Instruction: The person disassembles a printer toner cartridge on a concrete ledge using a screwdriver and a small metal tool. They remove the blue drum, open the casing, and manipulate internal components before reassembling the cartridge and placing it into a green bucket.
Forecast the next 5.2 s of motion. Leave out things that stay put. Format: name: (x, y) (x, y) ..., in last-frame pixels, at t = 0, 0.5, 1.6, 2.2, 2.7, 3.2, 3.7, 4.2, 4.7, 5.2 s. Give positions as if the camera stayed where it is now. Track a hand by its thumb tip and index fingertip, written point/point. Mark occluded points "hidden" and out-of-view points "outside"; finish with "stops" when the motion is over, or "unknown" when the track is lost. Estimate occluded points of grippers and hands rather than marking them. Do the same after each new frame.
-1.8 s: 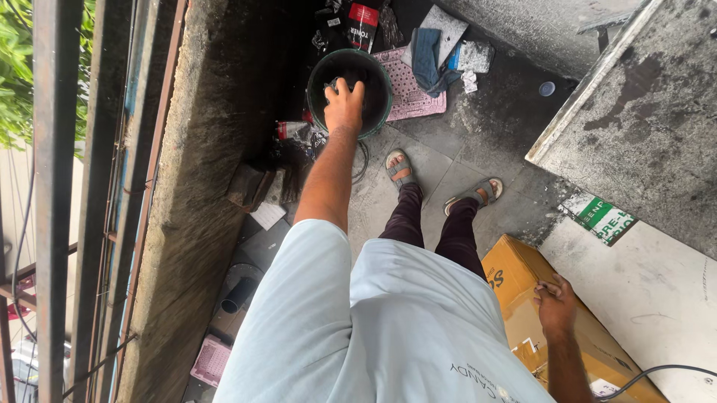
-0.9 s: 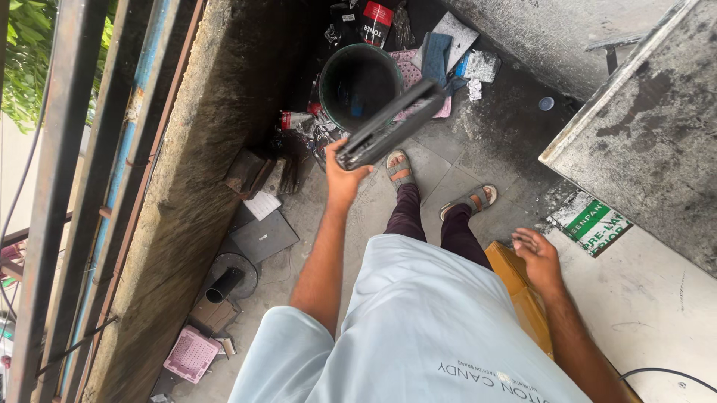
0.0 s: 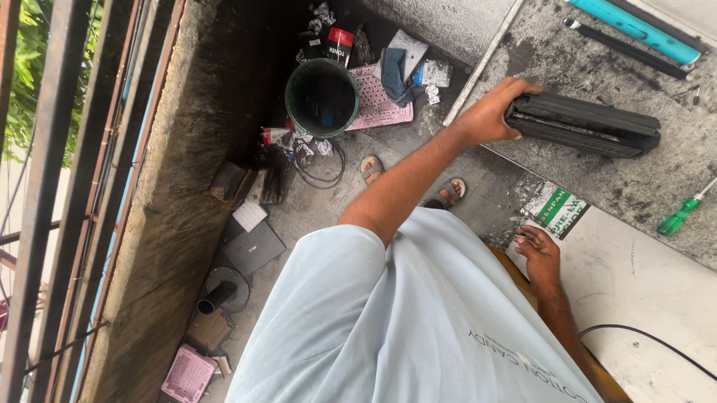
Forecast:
black toner cartridge: (583, 124) (587, 128) outside stops
left hand: (519, 138)/(539, 89) (510, 137)/(537, 80) (516, 152)/(543, 91) (336, 163)/(327, 145) (308, 120)/(305, 116) (321, 109)/(320, 105) (321, 101)/(321, 99) (324, 97)/(322, 98) (326, 97)/(325, 93) (289, 44)/(284, 39)
right hand: (519, 239)/(520, 226) (520, 230)/(523, 217) (534, 160)/(546, 144) (488, 204)/(491, 201) (388, 202)/(390, 197) (440, 200)/(442, 199) (453, 222)/(453, 224) (464, 244)/(462, 245) (467, 255)/(465, 255) (488, 220)/(489, 221)

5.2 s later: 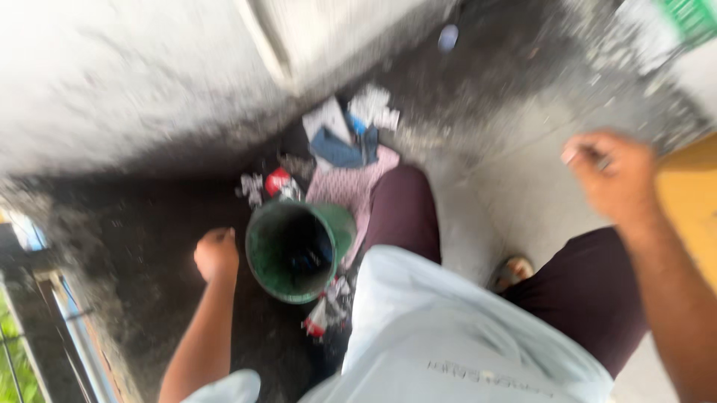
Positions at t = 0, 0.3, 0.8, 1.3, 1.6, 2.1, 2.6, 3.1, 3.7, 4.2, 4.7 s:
left hand: (232, 232)/(227, 233) (235, 246)/(231, 246) outside outside (497, 36)/outside (478, 64)/(441, 1) (469, 137)/(357, 105) (430, 344)/(310, 307) outside outside outside
right hand: (572, 152)/(574, 152) (570, 167)/(567, 164) (664, 86)/(654, 81) outside outside outside outside (526, 158)/(442, 93) (381, 237)/(301, 168) (418, 278)/(305, 213) (388, 288)/(291, 220)

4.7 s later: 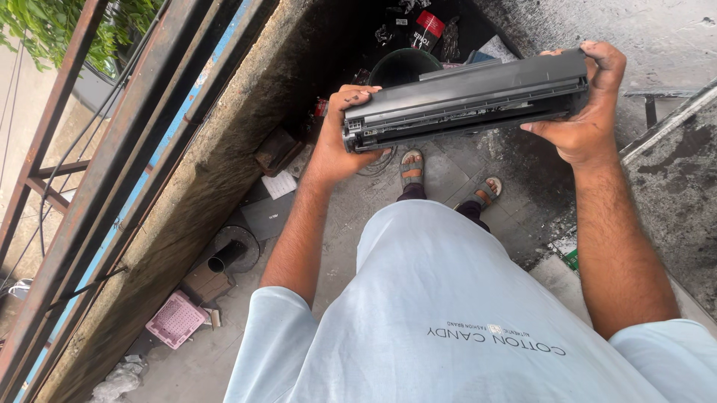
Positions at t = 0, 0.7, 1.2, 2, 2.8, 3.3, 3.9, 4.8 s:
black toner cartridge: (465, 101) (464, 94) (463, 87) (419, 85) (460, 75) (461, 76) (462, 71) (467, 55)
left hand: (393, 149)/(369, 90) (383, 152)/(355, 86) (372, 155)/(342, 94) (383, 132)/(361, 91) (423, 107)/(439, 81) (417, 106)/(436, 83) (422, 104)/(440, 90) (424, 100)/(440, 86)
right hand: (520, 123)/(584, 54) (520, 129)/(581, 48) (504, 132)/(559, 58) (522, 182)/(529, 155) (559, 271)/(566, 263) (566, 276)/(572, 269) (567, 267)/(571, 261) (563, 277)/(566, 272)

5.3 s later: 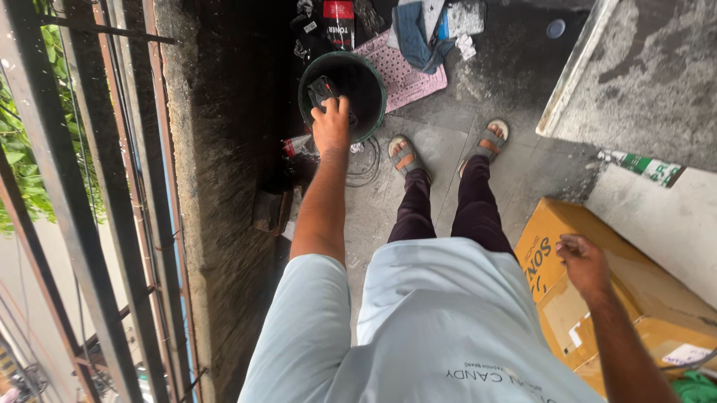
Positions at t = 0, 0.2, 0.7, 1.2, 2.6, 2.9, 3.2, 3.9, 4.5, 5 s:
black toner cartridge: (326, 95) (320, 98) (315, 110) (317, 102) (330, 115) (330, 116) (330, 117) (304, 97) (307, 74) (313, 74)
left hand: (337, 121)/(340, 100) (336, 118)/(337, 101) (339, 124)/(340, 107) (343, 125)/(344, 108) (363, 147)/(366, 116) (364, 167)/(373, 123) (362, 140)/(370, 116) (322, 129)/(325, 108) (320, 106)/(325, 85) (318, 113)/(311, 78)
right hand: (557, 244)/(559, 236) (543, 239)/(544, 229) (478, 186)/(477, 176) (405, 152)/(405, 134) (295, 99)/(292, 57) (287, 110)/(277, 70) (285, 101)/(279, 57) (443, 148)/(449, 117) (524, 237)/(535, 221) (497, 191)/(506, 183)

